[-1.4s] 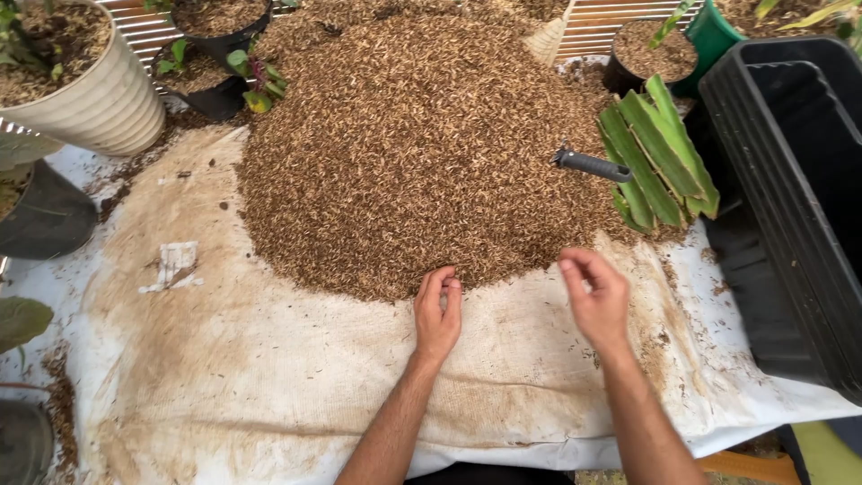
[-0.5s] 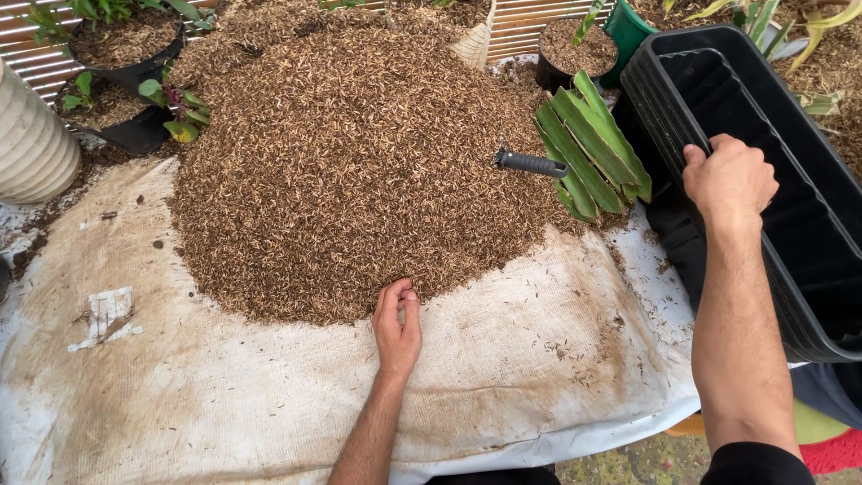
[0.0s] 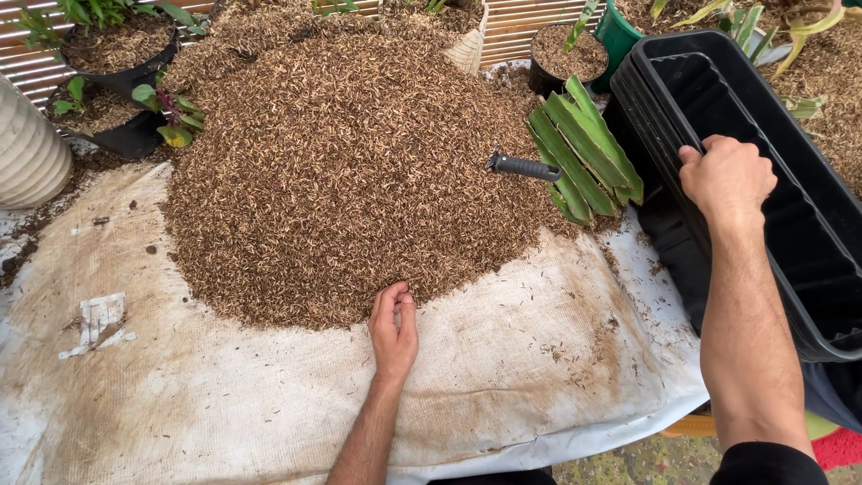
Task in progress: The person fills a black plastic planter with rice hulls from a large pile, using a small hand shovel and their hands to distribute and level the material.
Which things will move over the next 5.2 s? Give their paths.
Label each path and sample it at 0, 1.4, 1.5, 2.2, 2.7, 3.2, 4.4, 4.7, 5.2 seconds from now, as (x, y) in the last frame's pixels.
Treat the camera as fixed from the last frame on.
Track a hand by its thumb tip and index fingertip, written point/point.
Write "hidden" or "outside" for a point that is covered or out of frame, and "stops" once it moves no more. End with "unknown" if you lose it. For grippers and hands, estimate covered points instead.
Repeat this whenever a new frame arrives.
black rectangular plastic planter: (764, 182) (769, 165) (771, 165) (780, 144) (780, 121) (729, 139) (550, 203) (468, 233) (406, 308)
left hand: (408, 298)/(407, 283) (408, 301)/(406, 286) (408, 301)/(407, 285) (408, 301)/(407, 285) (408, 302)/(406, 287) (409, 302)/(408, 286) (446, 315)/(434, 280) (410, 329)/(391, 286) (366, 405)/(347, 369)
right hand: (685, 146)/(705, 147) (689, 142)/(732, 152) (687, 143)/(729, 150) (700, 149)/(711, 144) (708, 130)/(714, 112) (648, 174)/(619, 119) (492, 256)/(442, 236) (437, 314)/(393, 297) (407, 395)/(348, 381)

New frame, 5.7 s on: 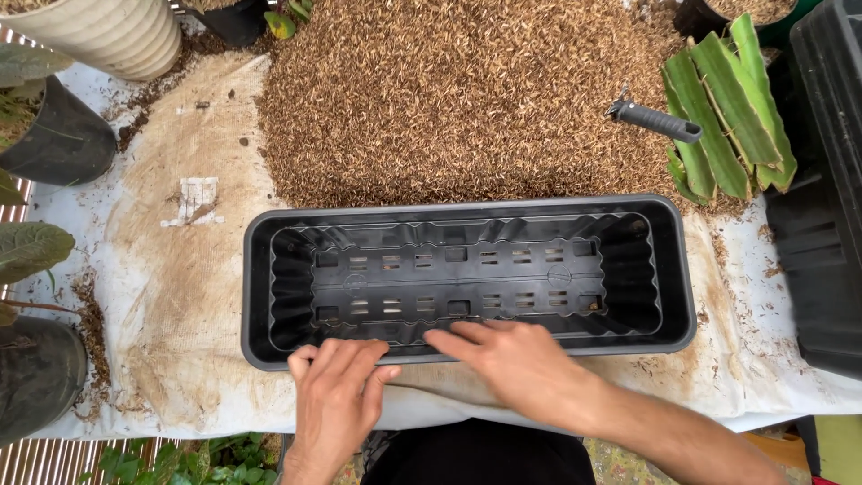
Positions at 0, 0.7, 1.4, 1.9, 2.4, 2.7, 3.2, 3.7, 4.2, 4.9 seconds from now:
black rectangular plastic planter: (466, 280) (432, 278) (419, 290) (408, 281) stops
small black hand shovel: (624, 110) (624, 110) (624, 110) (621, 118) (613, 112) (611, 114) (641, 108) (630, 221) (601, 239) (675, 182)
left hand: (396, 364)/(387, 350) (390, 363)/(377, 339) (379, 379)/(368, 359) (450, 217)/(450, 176) (540, 122)/(578, 51) (525, 96)/(576, 61) (558, 97)/(613, 37) (506, 229)/(590, 176) (528, 275)/(537, 233) (518, 158)/(523, 100)
right hand: (493, 361)/(429, 335) (549, 337)/(490, 323) (524, 348)/(477, 337) (674, 151)/(685, 123) (606, 116)/(625, 122) (605, 118)/(612, 122) (638, 116)/(645, 115) (639, 243)/(640, 218) (631, 267)/(645, 239) (700, 208)/(716, 201)

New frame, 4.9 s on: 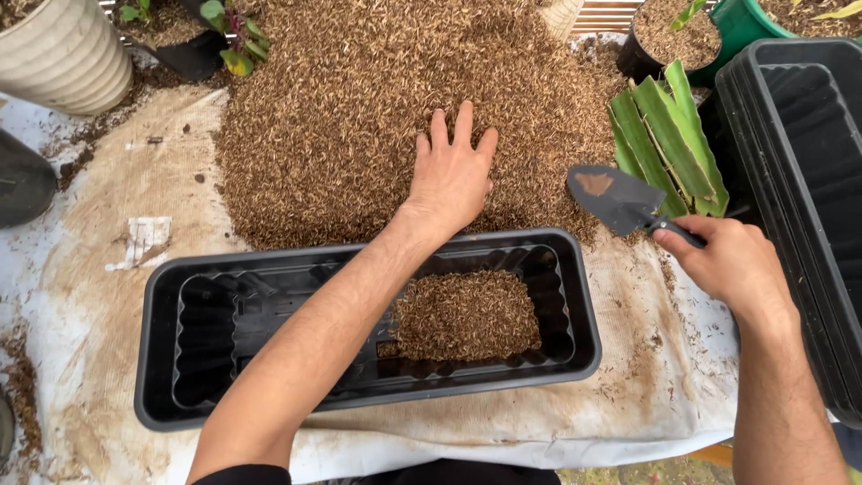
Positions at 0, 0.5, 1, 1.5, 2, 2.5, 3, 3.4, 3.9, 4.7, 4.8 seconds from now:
small black hand shovel: (633, 209) (548, 162) (539, 160) (560, 171) (563, 278) (631, 203) (593, 191) (550, 162) (551, 159) (574, 165) (575, 189)
left hand: (485, 186)/(487, 130) (473, 154)/(495, 120) (475, 144)/(499, 116) (463, 161)/(516, 112) (450, 306)/(496, 268) (489, 206)/(484, 183) (496, 140)/(500, 98) (494, 148)/(504, 96) (474, 123)/(508, 97) (481, 124)/(514, 86) (484, 155)/(512, 112)
right hand: (657, 233)/(671, 225) (552, 192)/(556, 199) (536, 179)/(537, 179) (564, 180)/(564, 175) (575, 302)/(578, 268) (654, 236)/(664, 224) (606, 210)/(608, 209) (548, 169)/(550, 173) (552, 162)/(555, 159) (580, 172)/(580, 161) (582, 197)/(588, 179)

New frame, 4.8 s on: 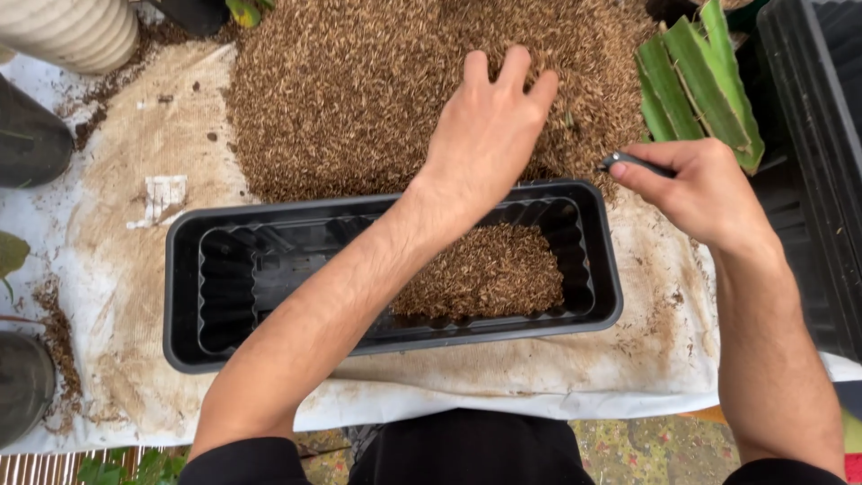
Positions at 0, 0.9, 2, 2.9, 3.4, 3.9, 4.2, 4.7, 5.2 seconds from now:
small black hand shovel: (606, 162) (601, 219) (571, 141) (599, 130) (598, 222) (611, 200) (672, 187) (613, 168) (569, 138)
left hand: (506, 124)/(538, 74) (512, 218)/(495, 202) (513, 117)/(528, 63) (510, 93)/(545, 49) (480, 250)/(515, 202) (511, 211)/(497, 197) (518, 141)/(511, 118) (498, 109)/(529, 75) (510, 122)/(528, 74)
right hand: (613, 170)/(620, 150) (632, 247)/(641, 208) (574, 156)/(575, 150) (605, 138)/(605, 127) (607, 242)/(603, 212) (650, 237)/(659, 197) (702, 214)/(707, 207) (632, 187)/(631, 193) (575, 152)/(575, 146)

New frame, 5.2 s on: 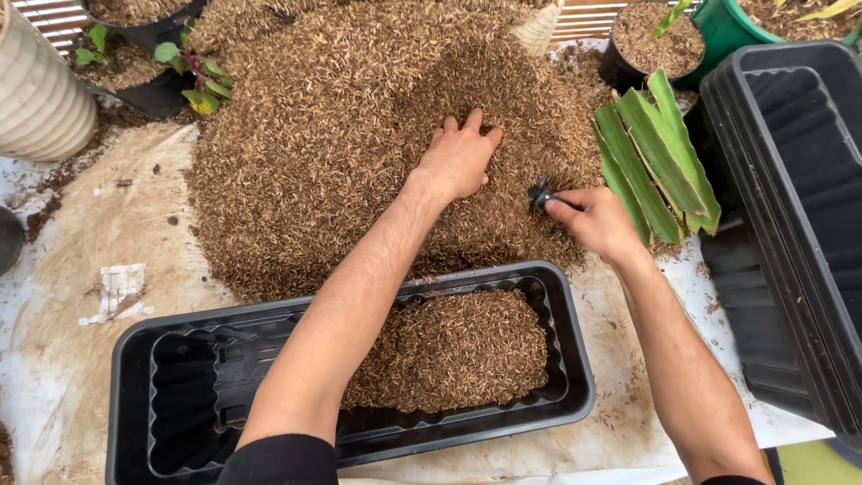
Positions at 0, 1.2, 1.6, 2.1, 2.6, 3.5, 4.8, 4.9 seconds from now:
small black hand shovel: (540, 195) (563, 292) (582, 284) (570, 259) (552, 259) (547, 265) stops
left hand: (482, 182)/(496, 136) (454, 313)/(497, 255) (468, 386)/(482, 342) (549, 381)/(559, 320) (527, 393)/(549, 358) (497, 401)/(526, 369) (501, 399)/(529, 353) (499, 401)/(528, 354)
right hand: (547, 209)/(546, 202) (576, 315)/(570, 279) (611, 323)/(629, 287) (598, 320)/(624, 283) (578, 317)/(602, 286) (574, 320)/(597, 290) stops

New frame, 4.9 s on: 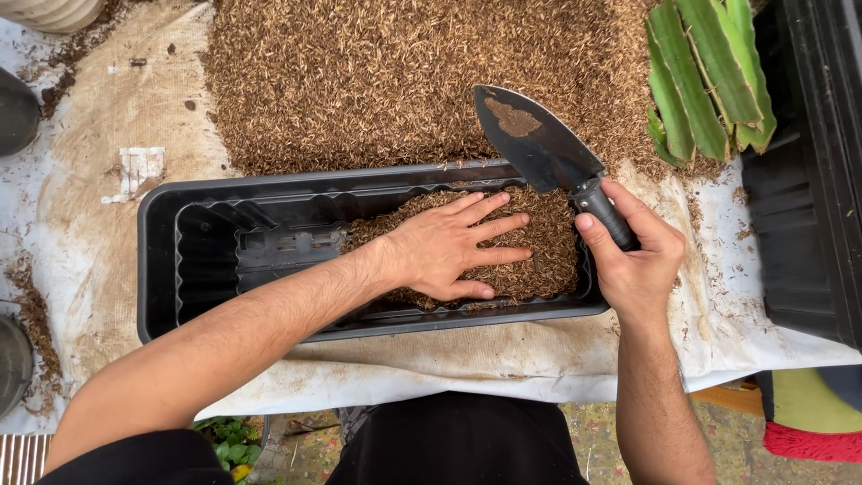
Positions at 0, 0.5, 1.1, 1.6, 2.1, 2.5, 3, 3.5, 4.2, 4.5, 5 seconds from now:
small black hand shovel: (552, 155) (553, 160) (554, 161) (568, 151) (674, 200) (621, 170) (592, 137) (613, 123) (529, 204) (475, 224) (496, 174)
left hand: (494, 294)/(527, 254) (543, 287)/(563, 241) (497, 293)/(527, 256) (491, 292)/(516, 247) (532, 88)/(537, 61) (534, 93)/(552, 40) (537, 100)/(565, 45) (534, 84)/(579, 13) (434, 231)/(430, 132) (379, 240)/(359, 182) (420, 195)/(410, 149)
right hand: (579, 216)/(604, 184) (577, 216)/(603, 184) (580, 218)/(606, 187) (592, 209)/(615, 176) (704, 230)/(702, 226) (632, 191)/(633, 192) (594, 139)/(594, 138) (614, 122)/(627, 112) (540, 224)/(533, 200) (490, 235)/(484, 209) (539, 215)/(544, 179)

